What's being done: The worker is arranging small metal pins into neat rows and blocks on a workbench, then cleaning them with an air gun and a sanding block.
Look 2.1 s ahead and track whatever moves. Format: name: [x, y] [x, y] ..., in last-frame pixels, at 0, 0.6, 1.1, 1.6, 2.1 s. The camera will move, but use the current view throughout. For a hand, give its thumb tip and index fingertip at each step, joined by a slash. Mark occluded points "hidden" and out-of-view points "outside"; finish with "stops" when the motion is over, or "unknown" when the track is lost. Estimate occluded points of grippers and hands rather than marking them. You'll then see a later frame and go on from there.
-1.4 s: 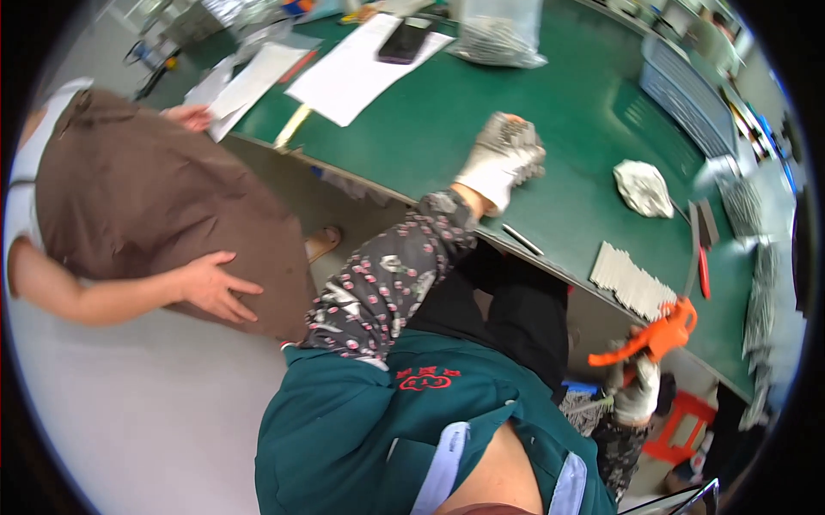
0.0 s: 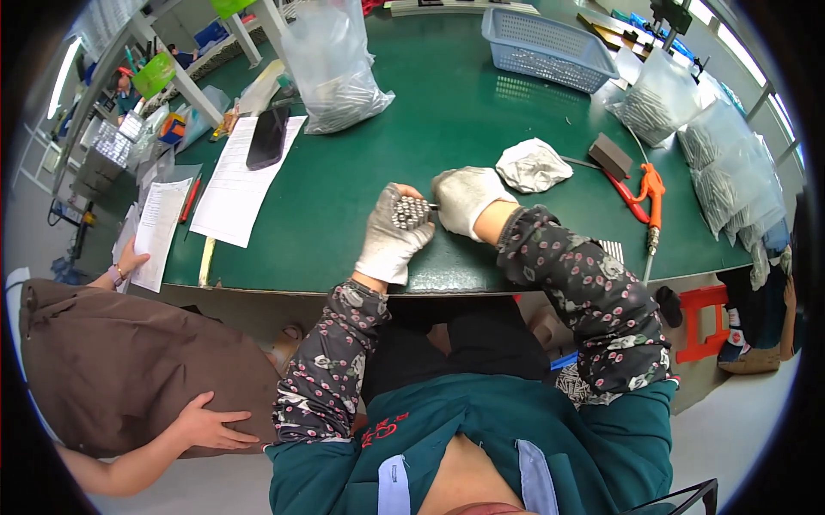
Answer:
orange air gun: [652, 188] [652, 188] [649, 182] [667, 179] [604, 340]
bundle of metal pins: [410, 212] [420, 213] [414, 217] [381, 221] [414, 352]
left hand: [434, 227]/[418, 199] [438, 227]/[421, 183] [427, 225]/[422, 198] [397, 213]/[373, 187] [421, 363]/[418, 339]
right hand: [447, 204]/[447, 200] [442, 208]/[434, 202] [634, 160]/[637, 162] [663, 197]/[662, 203] [590, 382]/[571, 350]

